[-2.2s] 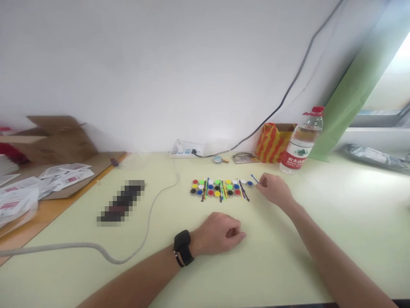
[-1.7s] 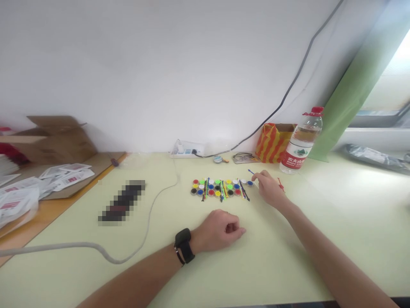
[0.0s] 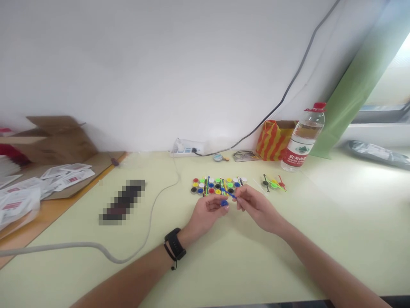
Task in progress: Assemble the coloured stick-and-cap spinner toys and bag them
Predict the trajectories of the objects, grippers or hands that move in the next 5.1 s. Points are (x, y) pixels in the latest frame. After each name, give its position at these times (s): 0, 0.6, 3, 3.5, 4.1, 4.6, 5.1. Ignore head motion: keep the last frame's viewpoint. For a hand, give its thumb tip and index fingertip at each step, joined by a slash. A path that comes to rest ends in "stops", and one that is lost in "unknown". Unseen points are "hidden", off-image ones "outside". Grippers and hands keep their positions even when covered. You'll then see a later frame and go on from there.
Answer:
blue spinner stick: (233, 197) (222, 205) (228, 212) (228, 211) (225, 203) (228, 206) (230, 205)
left hand: (232, 209)/(230, 201) (232, 208)/(232, 201) (231, 214)/(230, 211) (231, 213)/(230, 210) (229, 206)/(227, 202) (228, 205)/(229, 199) (228, 205)/(226, 197)
right hand: (240, 198)/(235, 200) (234, 207)/(237, 208) unknown

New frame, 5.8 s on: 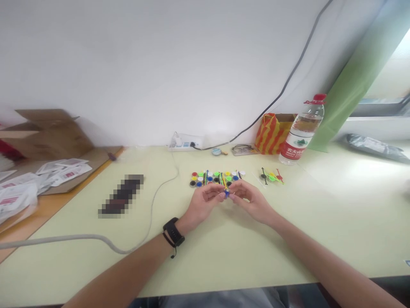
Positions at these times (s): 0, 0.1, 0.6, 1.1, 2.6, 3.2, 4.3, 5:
right hand: (232, 196)/(230, 191) (232, 196)/(229, 189) (236, 190)/(243, 205) (232, 198)/(229, 192) (235, 191)/(238, 200) (231, 198)/(228, 193) (232, 197)/(229, 188) (235, 194)/(230, 188)

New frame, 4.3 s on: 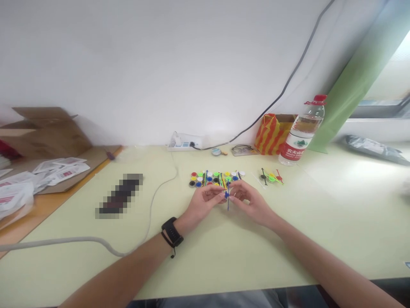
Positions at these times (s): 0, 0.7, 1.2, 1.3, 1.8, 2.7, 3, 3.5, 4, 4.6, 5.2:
blue spinner stick: (229, 198) (224, 195) (226, 194) (226, 195) (227, 195) (226, 194) (227, 194) (255, 173) stops
blue spinner cap: (227, 195) (224, 194) (224, 192) (223, 194) (225, 195) (226, 195) (227, 195) (254, 173) (257, 174) stops
left hand: (227, 195)/(227, 191) (227, 194)/(225, 191) (224, 192)/(223, 191) (224, 192)/(223, 192) (225, 193)/(225, 193) (225, 193)/(225, 191) (226, 194)/(225, 192) (227, 196)/(227, 195) (229, 198)/(228, 198) stops
right hand: (231, 198)/(229, 188) (235, 195)/(230, 189) (235, 200)/(232, 177) (236, 199)/(229, 183) (232, 201)/(233, 200) (232, 196)/(234, 197) (231, 199)/(228, 196) (256, 174)/(257, 176) (263, 177)/(261, 178) (263, 179)/(263, 181) (256, 181)/(252, 178)

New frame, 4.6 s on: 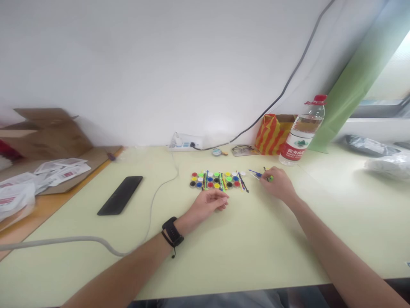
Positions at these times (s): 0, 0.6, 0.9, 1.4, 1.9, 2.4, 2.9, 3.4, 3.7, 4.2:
white spinner stick: hidden hidden hidden hidden (264, 187) (250, 215) (237, 197) (228, 195) (224, 198) (221, 199)
white spinner cap: hidden hidden hidden hidden (257, 182) (230, 208) (222, 200) (222, 197) stops
left hand: (229, 199)/(229, 200) (230, 200)/(229, 199) (230, 199)/(229, 200) (229, 199)/(229, 200) (231, 200)/(229, 200) (234, 216)/(236, 207) (230, 205)/(224, 200) (228, 203)/(225, 196) stops
right hand: (263, 179)/(263, 182) (256, 181)/(252, 178) (256, 183)/(251, 181) (257, 182)/(251, 181) (261, 187)/(270, 190) (250, 215)/(250, 215) (236, 195)/(232, 193) (231, 195)/(228, 196) (231, 194)/(227, 195) (231, 195)/(230, 193)

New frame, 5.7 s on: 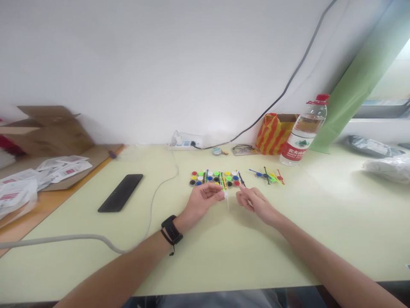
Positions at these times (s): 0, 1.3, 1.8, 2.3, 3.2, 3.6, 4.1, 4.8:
blue spinner stick: (258, 174) (258, 174) (258, 174) (258, 174) (263, 183) (257, 204) (239, 217) (234, 219)
blue spinner cap: (259, 175) (259, 175) (259, 175) (259, 175) (265, 184) (259, 204) (239, 217) (234, 219)
white spinner stick: (227, 199) (227, 198) (225, 195) (223, 196) (219, 228) (219, 228) (230, 223) (225, 209)
white spinner cap: (225, 194) (225, 193) (225, 194) (224, 193) (214, 208) stops
black spinner toy: (266, 175) (266, 175) (266, 175) (266, 175) (271, 183) (270, 203) (246, 216) (243, 215)
green spinner toy: (272, 176) (272, 176) (272, 176) hidden hidden hidden hidden (265, 200)
yellow spinner toy: (274, 180) (274, 180) (274, 180) (273, 180) (273, 179) (265, 196) (238, 208) (234, 210)
red spinner toy: (280, 177) (280, 177) (280, 177) (278, 179) (276, 182) (270, 195) (247, 208) (245, 221)
left hand: (225, 195)/(222, 191) (223, 191)/(222, 189) (224, 192)/(224, 190) (222, 192)/(223, 190) (232, 209)/(228, 211) (237, 226)/(230, 221) (232, 216)/(218, 220) (232, 215)/(229, 211)
right hand: (240, 185)/(247, 207) (232, 194)/(236, 201) (233, 193)/(235, 197) (261, 178)/(262, 168) (266, 186)/(267, 185) (263, 209)/(261, 203) (243, 223)/(239, 208) (270, 207)/(271, 206)

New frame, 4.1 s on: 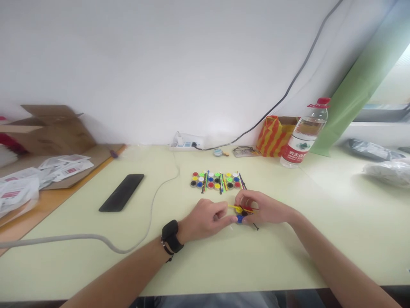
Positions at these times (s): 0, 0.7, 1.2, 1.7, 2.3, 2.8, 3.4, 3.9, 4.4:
blue spinner stick: (240, 218) (235, 220) (232, 216) (230, 218) (226, 218) stops
blue spinner cap: (240, 218) (235, 220) (233, 217) (227, 216) stops
white spinner stick: (231, 224) (226, 211) (235, 206) hidden hidden (214, 207) stops
black spinner toy: (247, 217) (244, 216) (243, 220) (235, 218) stops
green spinner toy: hidden (266, 202) (245, 210) (239, 211) stops
yellow spinner toy: (239, 210) (235, 211) (239, 213) (233, 212) (231, 211) stops
red spinner toy: (249, 210) (246, 222) stops
small clear plastic bag: hidden hidden hidden hidden (230, 141) (227, 132) (212, 155) (213, 163) (214, 159)
left hand: (233, 217)/(219, 221) (233, 216)/(229, 212) (233, 223)/(239, 210) (236, 223)/(238, 210) (252, 187)/(252, 181) (212, 136)/(211, 129) (208, 153)/(206, 158) (199, 160)/(198, 165) (200, 173)/(206, 150)
right hand: (244, 224)/(240, 209) (271, 209)/(272, 208) (246, 221)/(240, 207) (237, 202)/(236, 203) (242, 150)/(234, 145) (247, 129)/(241, 125) (221, 166)/(217, 147) (234, 169)/(223, 154) (232, 158)/(227, 145)

